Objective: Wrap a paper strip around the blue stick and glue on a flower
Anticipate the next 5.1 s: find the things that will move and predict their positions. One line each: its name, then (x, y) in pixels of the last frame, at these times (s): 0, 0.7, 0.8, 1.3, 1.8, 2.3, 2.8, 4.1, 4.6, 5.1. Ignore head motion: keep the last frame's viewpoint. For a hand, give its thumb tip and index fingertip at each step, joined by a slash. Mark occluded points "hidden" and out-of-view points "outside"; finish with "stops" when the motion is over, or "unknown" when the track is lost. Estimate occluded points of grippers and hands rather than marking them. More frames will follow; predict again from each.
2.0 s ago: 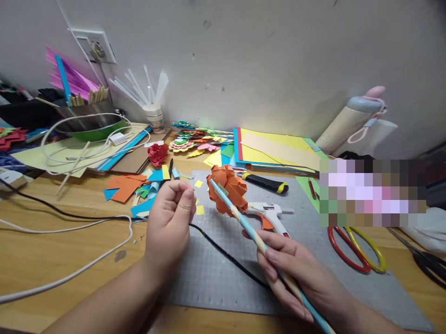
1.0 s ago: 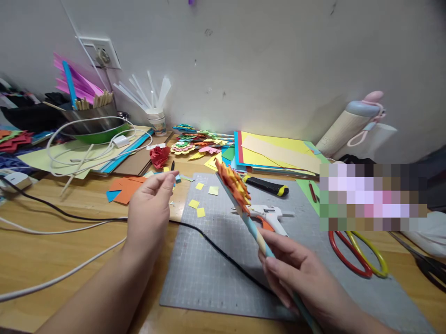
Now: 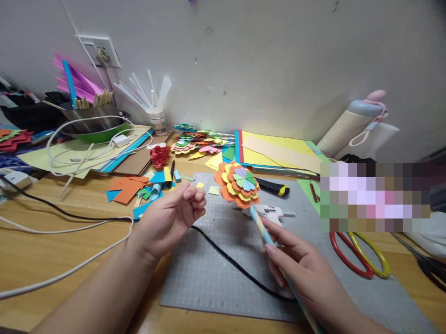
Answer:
layered paper flower on striped blue stick: (254, 213) (253, 214) (253, 214) (252, 213) (252, 214) (251, 213) (245, 219) (240, 224) (241, 223) (275, 197)
left hand: (194, 184)/(186, 200) (216, 213)/(215, 202) (217, 213)/(215, 203) (201, 191)/(202, 214) (204, 206)/(203, 222) (210, 206)/(218, 221) (190, 184)/(196, 190) (215, 213)/(231, 201) (215, 210)/(232, 201) (242, 244)/(244, 239)
right hand: (262, 241)/(255, 218) (261, 240)/(254, 217) (260, 241)/(254, 218) (260, 242)/(253, 218) (261, 241)/(254, 219) (260, 243)/(252, 219) (258, 248)/(250, 223) (259, 254)/(242, 231) (261, 257)/(244, 232) (287, 218)/(282, 203)

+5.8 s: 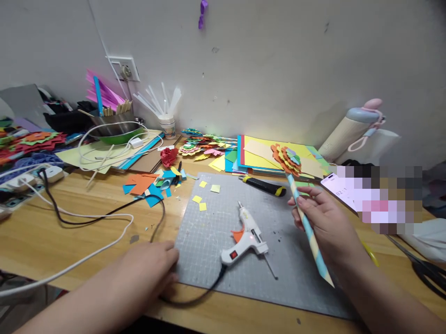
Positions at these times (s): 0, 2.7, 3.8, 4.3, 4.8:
layered paper flower on striped blue stick: (295, 193) (274, 196) (273, 198) stops
white hot glue gun: (249, 238) (129, 198) (174, 216) (144, 184) (93, 222)
left hand: (176, 272)/(177, 277) (134, 208)/(122, 207) (166, 256)/(165, 250) (147, 201)/(142, 198) (98, 244)/(95, 246)
right hand: (295, 195)/(297, 190) (277, 205)/(279, 200) stops

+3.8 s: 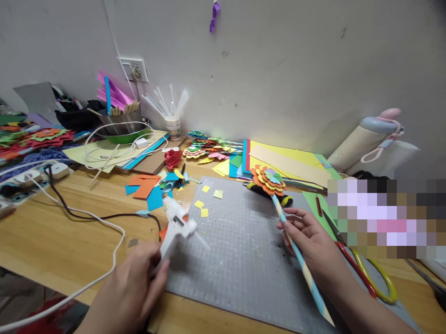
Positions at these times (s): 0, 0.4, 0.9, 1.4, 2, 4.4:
layered paper flower on striped blue stick: (279, 209) (280, 210) (278, 211) (276, 212) (257, 230) (251, 206)
white hot glue gun: (176, 224) (146, 186) (92, 224) (124, 229) (166, 236) (260, 252)
left hand: (165, 264)/(164, 258) (149, 203)/(144, 200) (97, 246)/(94, 248) unknown
right hand: (283, 218)/(284, 212) (284, 218)/(284, 212) (282, 219)/(282, 213) (280, 223)/(279, 214) (267, 271)/(264, 278) (254, 305)/(238, 287)

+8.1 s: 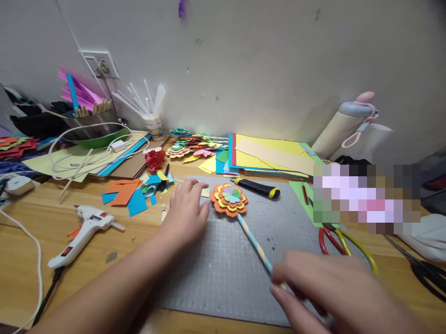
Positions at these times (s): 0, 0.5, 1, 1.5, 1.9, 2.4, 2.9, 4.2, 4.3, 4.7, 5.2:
layered paper flower on striped blue stick: (243, 224) (242, 222) (239, 213) (234, 216) (231, 220) (237, 208) (224, 216) (231, 202) (228, 200) (230, 184) (226, 193)
left hand: (205, 201)/(207, 188) (196, 198)/(202, 189) (203, 200)/(203, 189) (211, 192)/(204, 189) (212, 197)/(206, 191) (203, 190)/(205, 188) (190, 187)/(207, 184) (181, 188)/(182, 182) (183, 188)/(183, 182) (206, 209)/(209, 193) (179, 197)/(181, 185)
right hand: (268, 291)/(287, 306) (255, 250)/(262, 257) (255, 241)/(262, 250) (257, 246)/(266, 257) (253, 255)/(256, 249) (256, 243)/(253, 235) (256, 256)/(237, 228) (251, 227)/(238, 210) (247, 221)/(234, 205) (242, 204)/(233, 189) (240, 210)/(231, 197)

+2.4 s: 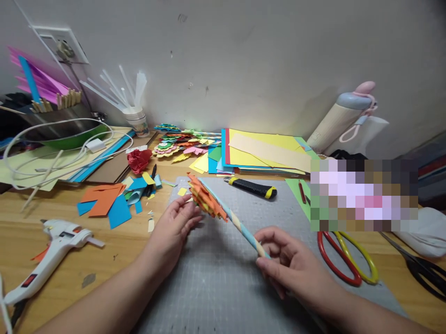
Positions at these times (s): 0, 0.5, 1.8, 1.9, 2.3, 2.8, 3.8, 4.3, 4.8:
layered paper flower on striped blue stick: (231, 217) (218, 227) (225, 208) (222, 205) (223, 188) (220, 197) (213, 203) (213, 202) (216, 205)
left hand: (192, 198)/(196, 193) (178, 194)/(198, 189) (167, 197)/(169, 189) (170, 197)/(170, 189) (198, 216)/(200, 197) (167, 203)/(170, 189) (189, 206)/(192, 189) (190, 206)/(191, 188) (179, 196)/(175, 177)
right hand: (254, 257)/(250, 245) (255, 270)/(232, 240) (247, 235)/(233, 216) (243, 229)/(228, 210) (237, 210)/(227, 193) (235, 217)/(225, 201) (226, 221)/(217, 207) (225, 224)/(216, 208) (258, 159)/(262, 154)

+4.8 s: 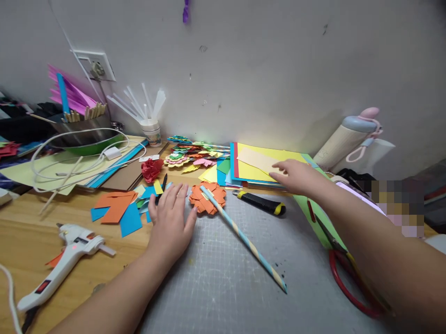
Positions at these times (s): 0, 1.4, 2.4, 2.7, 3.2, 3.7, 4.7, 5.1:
beige paper strip: (265, 162) hidden (256, 165) (256, 162) hidden hidden hidden hidden
bunch of yellow, red and blue paper sheets: (269, 161) (269, 161) (269, 161) (270, 159) (262, 152) (263, 152) (274, 138) (276, 134)

